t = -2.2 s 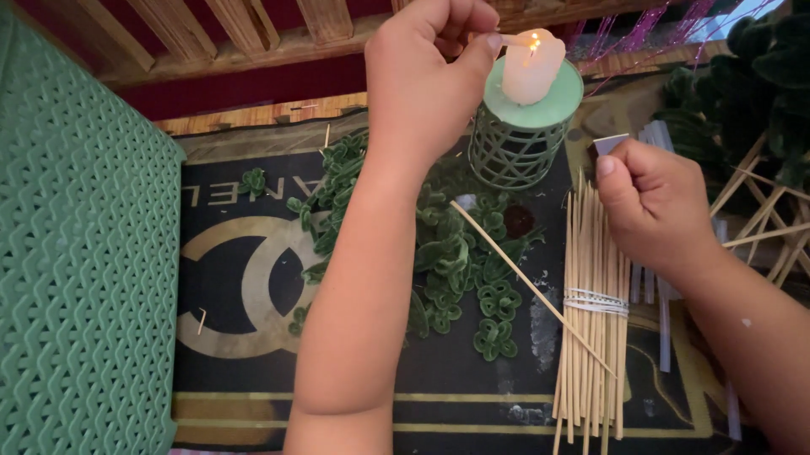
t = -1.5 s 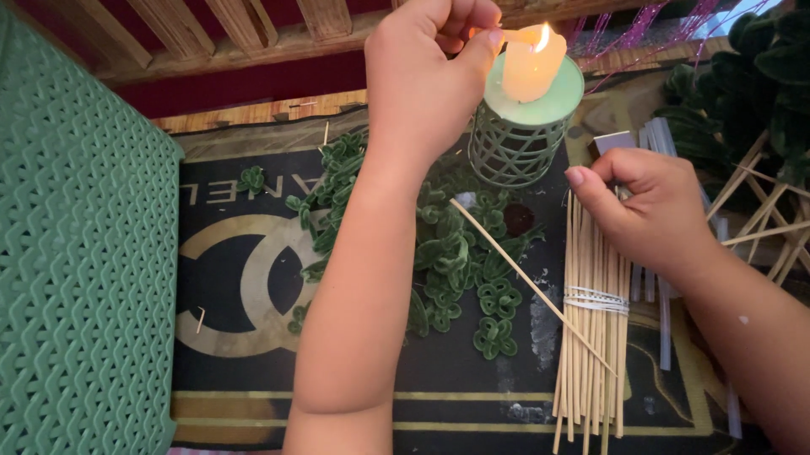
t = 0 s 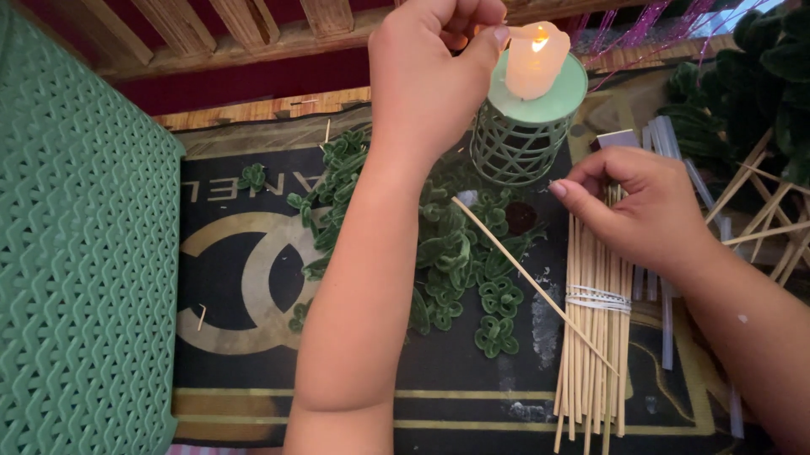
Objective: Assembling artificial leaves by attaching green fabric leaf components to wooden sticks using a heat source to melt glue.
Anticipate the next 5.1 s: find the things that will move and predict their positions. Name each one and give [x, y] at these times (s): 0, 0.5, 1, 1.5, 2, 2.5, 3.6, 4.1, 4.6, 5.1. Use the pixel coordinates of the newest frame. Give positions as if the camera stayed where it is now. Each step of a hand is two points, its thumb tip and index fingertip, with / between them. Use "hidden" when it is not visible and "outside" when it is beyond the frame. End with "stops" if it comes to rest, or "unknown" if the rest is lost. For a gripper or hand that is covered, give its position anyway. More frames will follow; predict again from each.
short translucent glue stick: [515, 32] [514, 29] [512, 11] [474, 42] [427, 137] [446, 160] [467, 169] [447, 154] [427, 141] [408, 127]
wooden skewer: [535, 286] [535, 286] [535, 286] [540, 276] [565, 246] [546, 273] [561, 280] [568, 273] [604, 250] [618, 235]
left hand: [493, 40]/[498, 18] [493, 33]/[499, 11] [483, 17]/[489, 7] [446, 53]/[442, 32] [405, 150]/[406, 126] [452, 160]/[447, 152] [460, 164]/[453, 154] [464, 176]/[469, 168] [411, 136]/[404, 132] [390, 149]/[358, 147]
right hand: [563, 191]/[573, 189] [556, 207]/[558, 184] [553, 215]/[547, 158] [528, 277]/[546, 270] [559, 240]/[527, 209] [538, 272]/[497, 219] [545, 270]/[500, 219] [552, 263]/[505, 214] [596, 235]/[541, 189] [615, 208]/[559, 175]

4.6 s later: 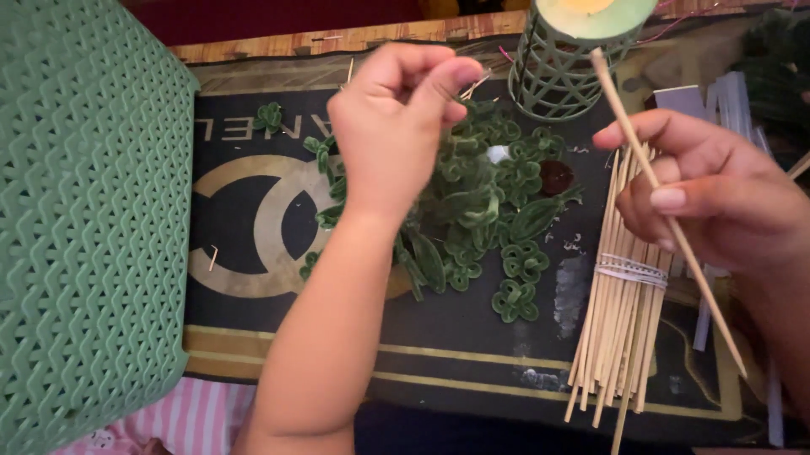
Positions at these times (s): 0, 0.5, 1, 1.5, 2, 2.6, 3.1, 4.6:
short translucent glue stick: [481, 70] [459, 52] [344, 24] [422, 67] [305, 26] [388, 45] [400, 52] [468, 103]
wooden skewer: [670, 215] [690, 199] [677, 210] [644, 217] [627, 228] [618, 240] [622, 237] [711, 206]
green fuzzy leaf: hidden hidden hidden [426, 140] [413, 126] [512, 123] [523, 125] [601, 144]
left hand: [461, 65]/[452, 60] [435, 79]/[397, 74] [377, 42]/[374, 60] [412, 148]/[409, 116] [401, 87]/[348, 62] [485, 91]/[423, 73] [496, 99]/[435, 79] [588, 156]/[510, 134]
right hand: [666, 196]/[603, 140] [695, 166]/[630, 125] [681, 180]/[615, 142] [645, 200]/[593, 164] [597, 187]/[552, 178] [579, 215]/[546, 187] [576, 217]/[555, 190] [643, 170]/[671, 197]

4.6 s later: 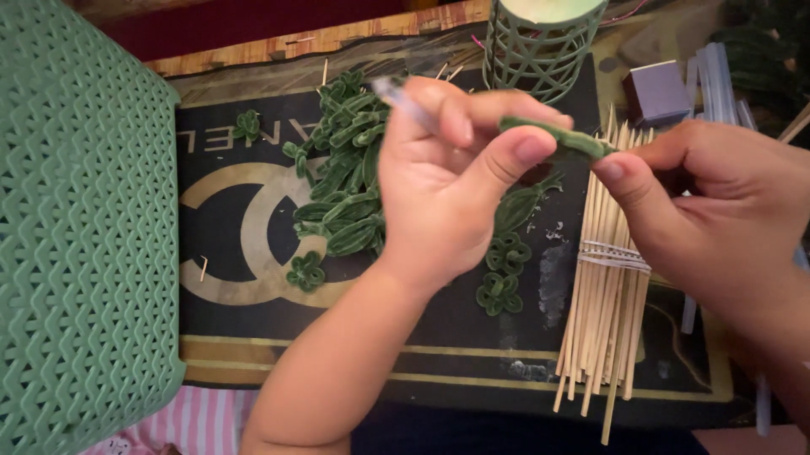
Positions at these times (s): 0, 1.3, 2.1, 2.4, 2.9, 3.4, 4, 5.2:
short translucent glue stick: [408, 106] [455, 124] [444, 123] [435, 89] [432, 71] [314, 54] [508, 20] outside
wooden skewer: [677, 190] hidden hidden hidden [644, 245] [606, 189] [592, 192] [595, 187]
green fuzzy leaf: [554, 135] [527, 163] [515, 179] [518, 162] [516, 163] [457, 84] hidden [473, 96]
left hand: [530, 151]/[455, 134] [520, 182]/[459, 166] [501, 186]/[453, 165] [509, 180]/[453, 136] [491, 176]/[455, 115] [377, 58]/[365, 54] [496, 50]/outside outside
right hand: [607, 157]/[637, 183] [581, 184]/[602, 219] [566, 194]/[569, 229] [570, 186]/[584, 219] [569, 196]/[577, 217] [566, 181]/[548, 165] [564, 180]/[538, 160] [568, 180]/[543, 161]

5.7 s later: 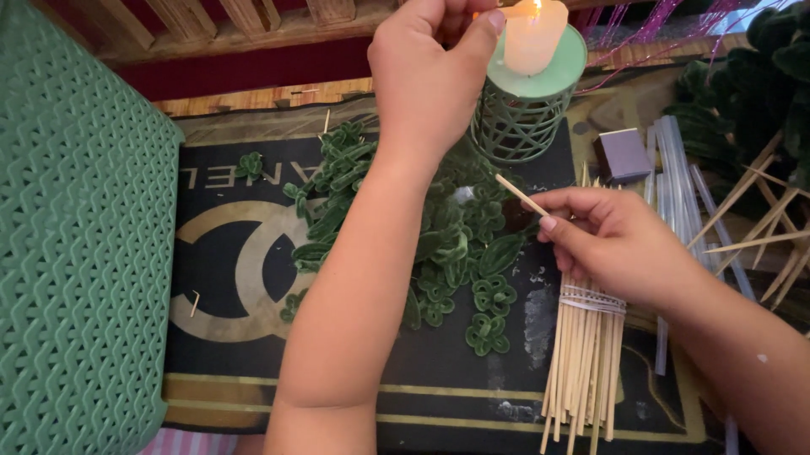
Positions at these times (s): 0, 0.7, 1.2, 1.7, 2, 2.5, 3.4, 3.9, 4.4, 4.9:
short translucent glue stick: [511, 11] [510, 12] [508, 14] [507, 16] [509, 17] [508, 18] [508, 17] [509, 18] [509, 17] [497, 119]
left hand: [488, 20]/[490, 7] [488, 21]/[485, 11] [484, 24]/[482, 16] [485, 23]/[479, 24] [485, 26]/[479, 26] [486, 28]/[480, 26] [487, 24]/[479, 34] [488, 25]/[482, 21] [487, 24]/[481, 29] [465, 121]/[467, 103]

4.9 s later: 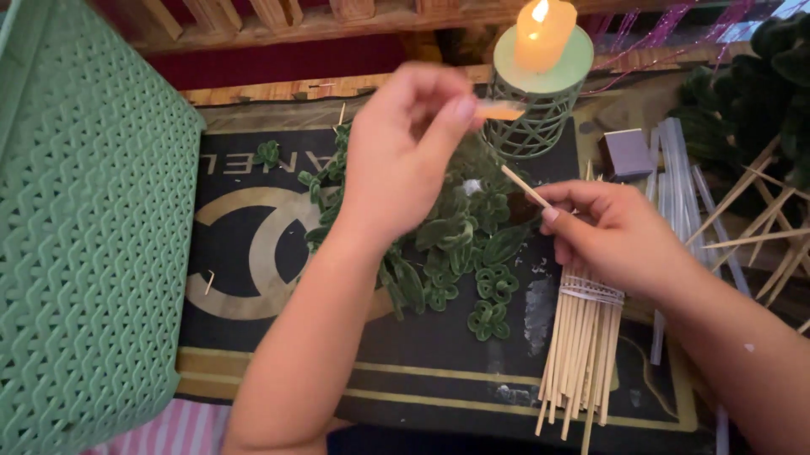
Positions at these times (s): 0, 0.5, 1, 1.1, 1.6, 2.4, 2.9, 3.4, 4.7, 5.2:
short translucent glue stick: [494, 111] [497, 170] [491, 167] [493, 166] [504, 174] [513, 181] [504, 173] [499, 168] [517, 181] [557, 208]
green fuzzy leaf: [473, 143] [470, 119] [470, 116] [471, 115] [472, 115] [472, 113] [472, 102] [468, 105] [473, 93] [468, 98]
left hand: [464, 113]/[465, 96] [486, 177]/[476, 182] [480, 177]/[472, 186] [482, 176]/[475, 187] [511, 206]/[507, 203] [515, 211]/[521, 202] [492, 184]/[486, 178] [489, 179]/[479, 172] [514, 196]/[492, 198] [532, 220]/[515, 204]

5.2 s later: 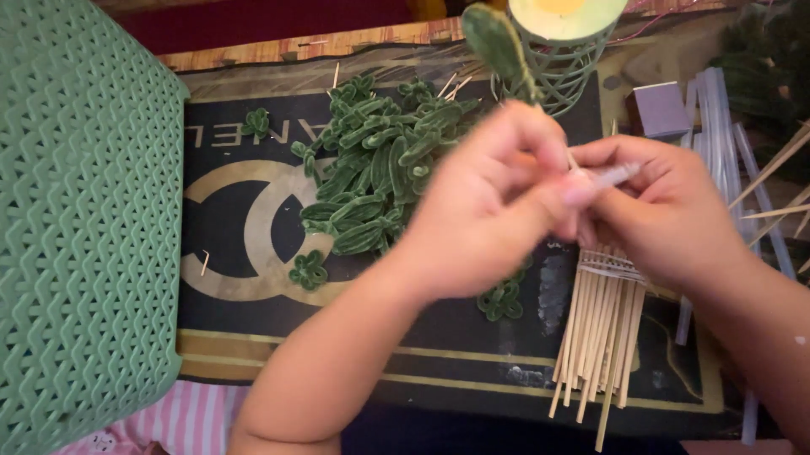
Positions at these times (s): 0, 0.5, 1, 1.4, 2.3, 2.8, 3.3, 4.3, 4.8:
short translucent glue stick: [607, 178] [426, 89] [454, 119] [438, 102] [413, 94] [484, 153] [505, 169] [525, 149] [484, 126]
wooden skewer: [595, 197] [608, 195] [614, 190] [614, 190] [617, 192] [592, 218] [599, 225] [611, 214] [613, 225]
green fuzzy leaf: [496, 44] [518, 31] [533, 33] [534, 35] [526, 37] hidden hidden hidden [474, 220]
green fuzzy leaf: hidden hidden hidden [429, 152] [450, 156] [488, 176] [497, 206] [518, 209] [515, 211]
left hand: [574, 192]/[556, 173] [413, 115]/[422, 53] [433, 132]/[456, 118] [424, 124]/[436, 116] [439, 177]/[434, 117] [467, 177]/[484, 166] [486, 191]/[492, 183] [517, 188]/[509, 170] [508, 192]/[482, 155]
right hand: [580, 190]/[562, 169] [589, 173]/[566, 155] [597, 165]/[576, 147] [598, 164]/[576, 146] [601, 166]/[575, 152] [566, 217]/[541, 208] [568, 226]/[544, 220] [557, 222]/[571, 212] [567, 226]/[585, 225]

